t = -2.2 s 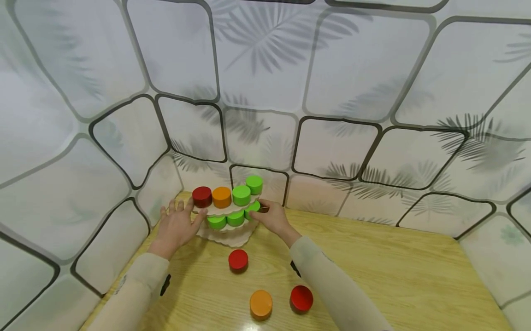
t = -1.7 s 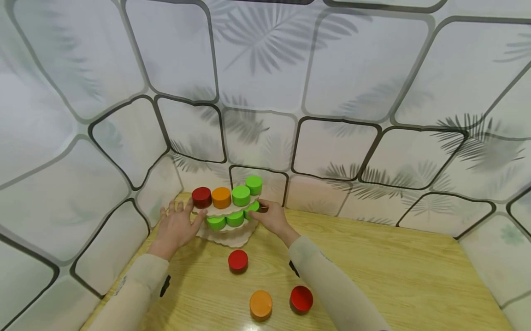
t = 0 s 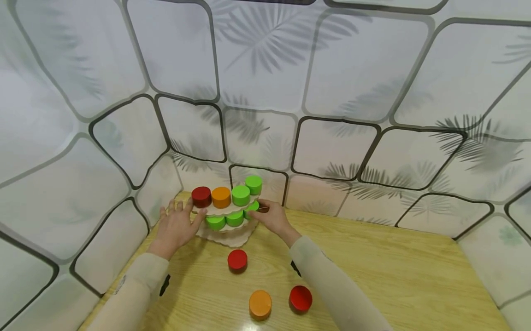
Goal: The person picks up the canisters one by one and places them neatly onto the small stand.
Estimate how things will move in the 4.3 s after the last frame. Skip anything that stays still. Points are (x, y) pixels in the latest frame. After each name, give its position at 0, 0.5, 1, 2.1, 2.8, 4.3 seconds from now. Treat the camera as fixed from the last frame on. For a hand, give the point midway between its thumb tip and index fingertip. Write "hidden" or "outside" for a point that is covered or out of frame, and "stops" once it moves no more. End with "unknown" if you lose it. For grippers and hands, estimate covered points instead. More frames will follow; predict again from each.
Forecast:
red round canister: (237, 261) (237, 261) (237, 261) (237, 261) (237, 260) (235, 241)
right hand: (251, 206) (255, 211) (251, 223) (238, 251) (238, 258) (233, 240)

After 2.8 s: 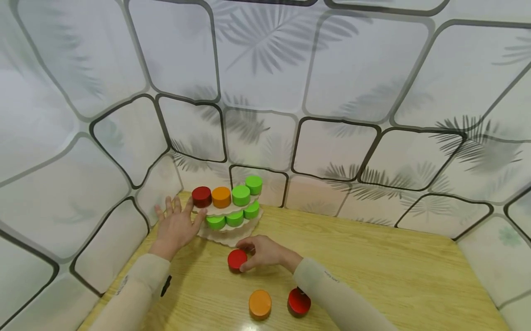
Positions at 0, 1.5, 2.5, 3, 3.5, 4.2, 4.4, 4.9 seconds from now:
red round canister: (237, 260) (235, 242) (230, 240) (225, 237) stops
right hand: (238, 258) (233, 240) (231, 239) (230, 241) (227, 243) (226, 243) (227, 243) (245, 236)

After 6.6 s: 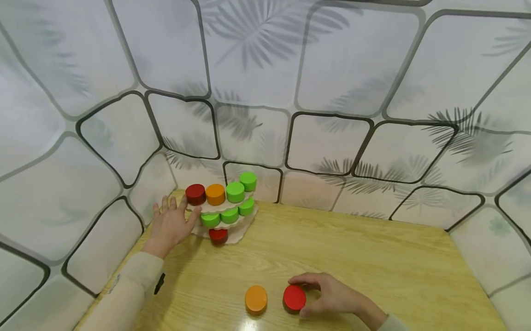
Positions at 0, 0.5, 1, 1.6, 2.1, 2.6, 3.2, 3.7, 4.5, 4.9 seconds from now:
red round canister: (295, 299) (294, 299) (290, 289) (269, 262) (255, 246) (245, 237) (239, 233) (236, 232) stops
right hand: (294, 295) (295, 296) (288, 288) (268, 261) (254, 246) (244, 238) (237, 231) stops

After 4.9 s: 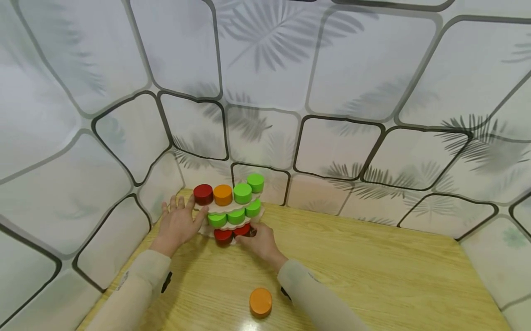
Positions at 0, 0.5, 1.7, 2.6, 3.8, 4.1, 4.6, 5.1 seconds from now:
orange round canister: (261, 302) (261, 302) (261, 302) (261, 302) (260, 290) (262, 279) (262, 255) (259, 241)
right hand: (239, 233) (241, 231) (262, 271) (263, 292) (261, 288) (262, 276) (262, 254) (259, 240)

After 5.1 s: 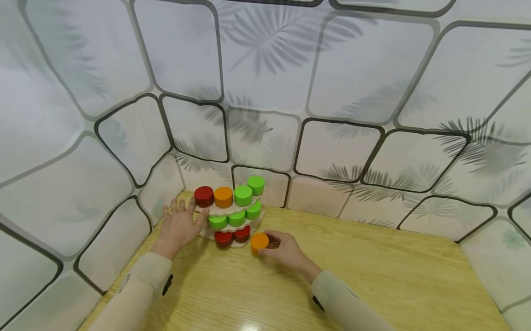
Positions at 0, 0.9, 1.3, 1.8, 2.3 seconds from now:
orange round canister: (260, 243) (259, 228) (258, 225) stops
right hand: (259, 242) (258, 228) (257, 224) (254, 222) (253, 221)

